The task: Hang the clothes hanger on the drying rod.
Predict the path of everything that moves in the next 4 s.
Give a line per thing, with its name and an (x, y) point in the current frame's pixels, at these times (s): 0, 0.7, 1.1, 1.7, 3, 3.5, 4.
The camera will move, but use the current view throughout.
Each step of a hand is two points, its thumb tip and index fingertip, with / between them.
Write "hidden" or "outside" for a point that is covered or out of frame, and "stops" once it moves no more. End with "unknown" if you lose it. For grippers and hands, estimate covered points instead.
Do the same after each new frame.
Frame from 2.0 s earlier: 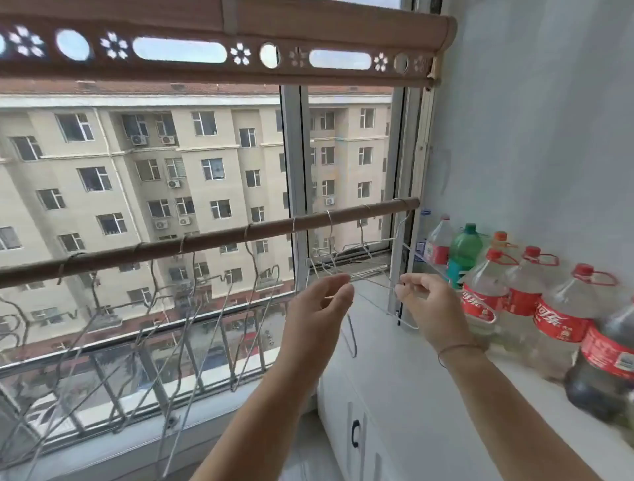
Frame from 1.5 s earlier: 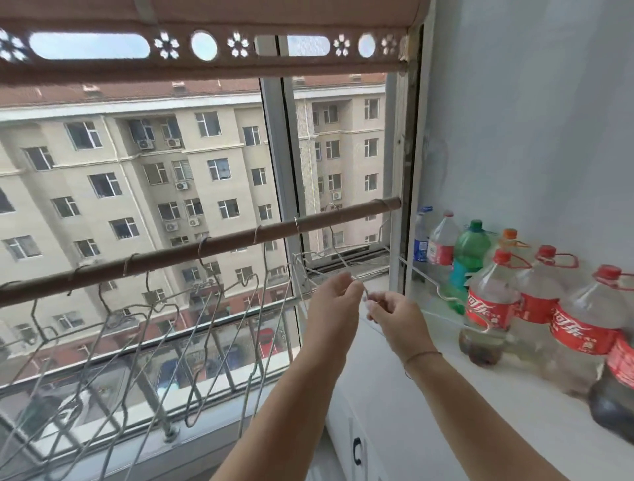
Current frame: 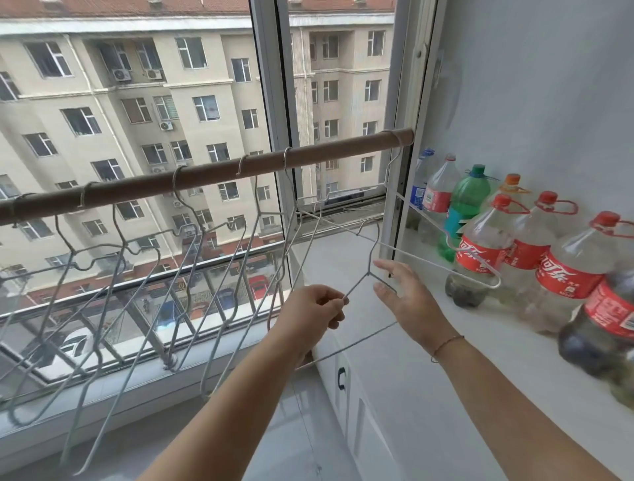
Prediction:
gray wire hanger: (365, 312) (421, 290) (362, 248) (354, 239) (346, 223) stops
pale green wire hanger: (248, 263) (248, 263) (248, 263) (248, 263) (273, 303) (272, 371) (301, 380)
left hand: (340, 301)/(349, 303) (404, 253)/(409, 259) (367, 190)/(374, 197) (333, 203)/(346, 202) (257, 270)/(266, 267) (240, 375)/(253, 376) (269, 358)/(268, 359)
right hand: (374, 283)/(369, 266) (403, 273)/(390, 265) (367, 223)/(355, 223) (352, 231)/(342, 230) (247, 296)/(245, 273) (302, 362)/(310, 324) (313, 388)/(300, 392)

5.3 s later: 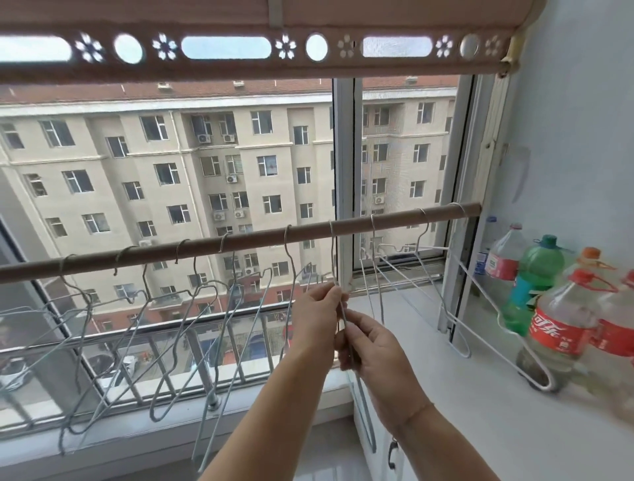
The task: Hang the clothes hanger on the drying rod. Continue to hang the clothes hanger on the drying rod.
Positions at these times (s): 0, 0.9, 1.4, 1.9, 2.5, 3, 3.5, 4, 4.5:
pale green wire hanger: (347, 332) (256, 336) stops
gray-green wire hanger: (294, 293) (201, 352) (210, 365) (232, 404) outside (229, 406) (225, 346) (170, 356) (170, 356)
gray wire hanger: (233, 342) (233, 342) (233, 342) (233, 342) (233, 342) (233, 342) (233, 342) (233, 342) (143, 328)
left hand: (339, 289)/(350, 293) (224, 323)/(232, 322) (244, 312)/(249, 304) (231, 424)/(243, 415) (226, 423)/(228, 419) (265, 334)/(271, 338) (235, 294)/(240, 284) (161, 302)/(162, 288) (188, 311)/(197, 308)
right hand: (345, 322)/(327, 310) (199, 370)/(216, 334) (222, 345)/(222, 321) (266, 409)/(275, 381) (285, 473)/outside (261, 348)/(244, 363) (261, 306)/(248, 307) (177, 338)/(189, 311) (166, 362)/(169, 358)

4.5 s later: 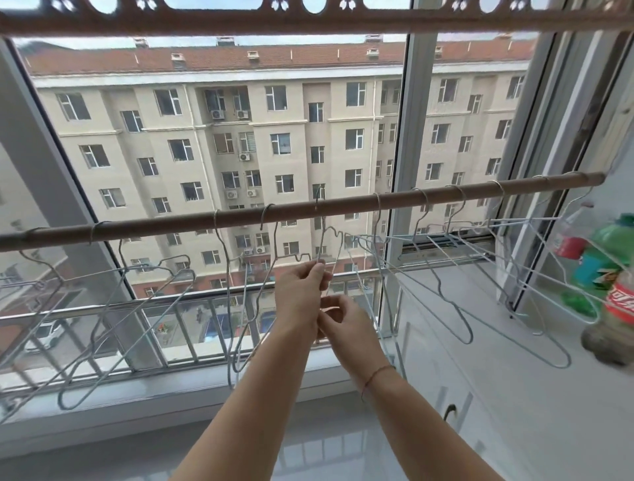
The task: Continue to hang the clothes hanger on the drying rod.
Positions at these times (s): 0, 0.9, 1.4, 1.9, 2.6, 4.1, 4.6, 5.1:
gray wire hanger: (315, 273) (315, 299) (319, 418) (347, 402) (345, 277) (313, 286) stops
dark gray wire hanger: (263, 293) (263, 293) (263, 293) (263, 293) (263, 293) (277, 275) (275, 301) (278, 316)
left hand: (319, 265)/(327, 264) (319, 293)/(329, 291) (301, 425)/(312, 435) (331, 385)/(331, 386) (358, 268)/(360, 263) (287, 268)/(295, 266) (280, 303)/(294, 298) (278, 320)/(294, 315)
right hand: (310, 309)/(312, 306) (321, 328)/(319, 336) (354, 384)/(346, 375) (371, 410)/(360, 413) (357, 287)/(346, 290) (282, 300)/(275, 300) (309, 347)/(302, 345) (305, 324)/(302, 316)

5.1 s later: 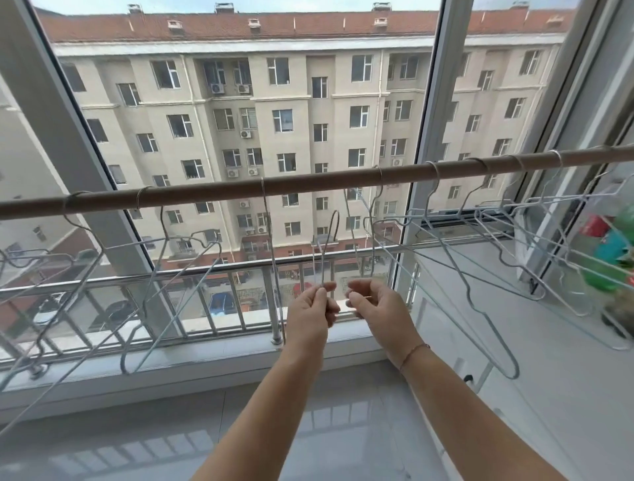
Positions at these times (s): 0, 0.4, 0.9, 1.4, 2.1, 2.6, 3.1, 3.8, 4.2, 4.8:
dark gray wire hanger: (325, 283) (326, 336) (317, 387) (360, 358) (331, 283) (335, 278) (339, 258) (329, 256) stops
gray wire hanger: (274, 273) (274, 273) (274, 273) (274, 273) (274, 273) (274, 273) (274, 273) (274, 273) (274, 273) (203, 281)
left hand: (323, 288)/(339, 283) (303, 367)/(319, 375) (280, 375)/(293, 382) (362, 348)/(365, 350) (342, 290)/(345, 293) (343, 291)/(348, 292) (348, 253)/(353, 258) (322, 265)/(329, 265) (154, 276)/(160, 268) (174, 262)/(174, 258)
right hand: (350, 292)/(347, 284) (345, 330)/(337, 307) (366, 376)/(357, 380) (372, 378)/(352, 353) (334, 337)/(332, 311) (337, 346)/(329, 311) (344, 302)/(338, 267) (346, 320)/(343, 279) (223, 352)/(215, 318) (151, 288)/(143, 298)

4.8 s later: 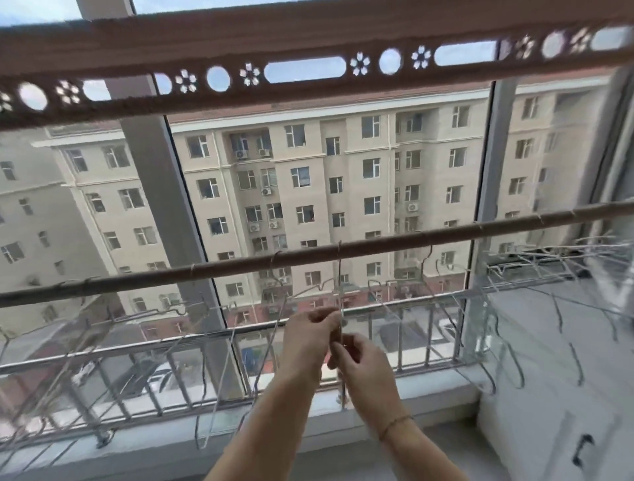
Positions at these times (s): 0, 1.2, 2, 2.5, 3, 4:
gray wire hanger: (341, 332) (363, 429) (357, 369) (363, 322) (349, 317) (74, 390)
left hand: (340, 314)/(345, 311) (325, 400)/(334, 400) (360, 356)/(362, 353) (366, 306)/(368, 307) (345, 305)/(348, 303) (25, 386)/(45, 367)
right hand: (331, 340)/(327, 349) (406, 419)/(398, 438) (351, 392)/(334, 386) (361, 338)/(344, 339) (351, 326)/(341, 318) (31, 431)/(53, 413)

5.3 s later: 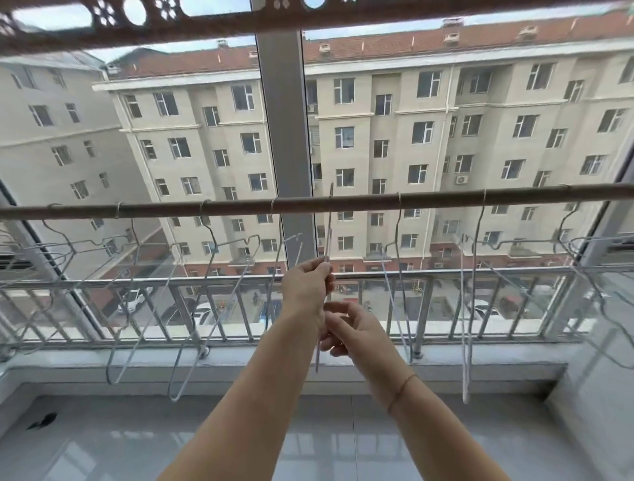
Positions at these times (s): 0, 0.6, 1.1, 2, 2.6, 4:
pale pink wire hanger: (325, 283) (322, 367) (345, 422) (370, 343) (362, 308) (357, 292)
pale lavender wire hanger: (277, 273) (277, 273) (277, 273) (277, 273) (277, 273) (343, 285)
left hand: (329, 266)/(333, 259) (318, 352)/(325, 345) (303, 403)/(318, 404) (366, 296)/(363, 285) (358, 275)/(358, 266) (283, 269)/(283, 266)
right hand: (322, 310)/(318, 307) (344, 360)/(342, 350) (384, 419)/(380, 429) (366, 326)/(349, 310) (358, 293)/(341, 293) (266, 300)/(256, 302)

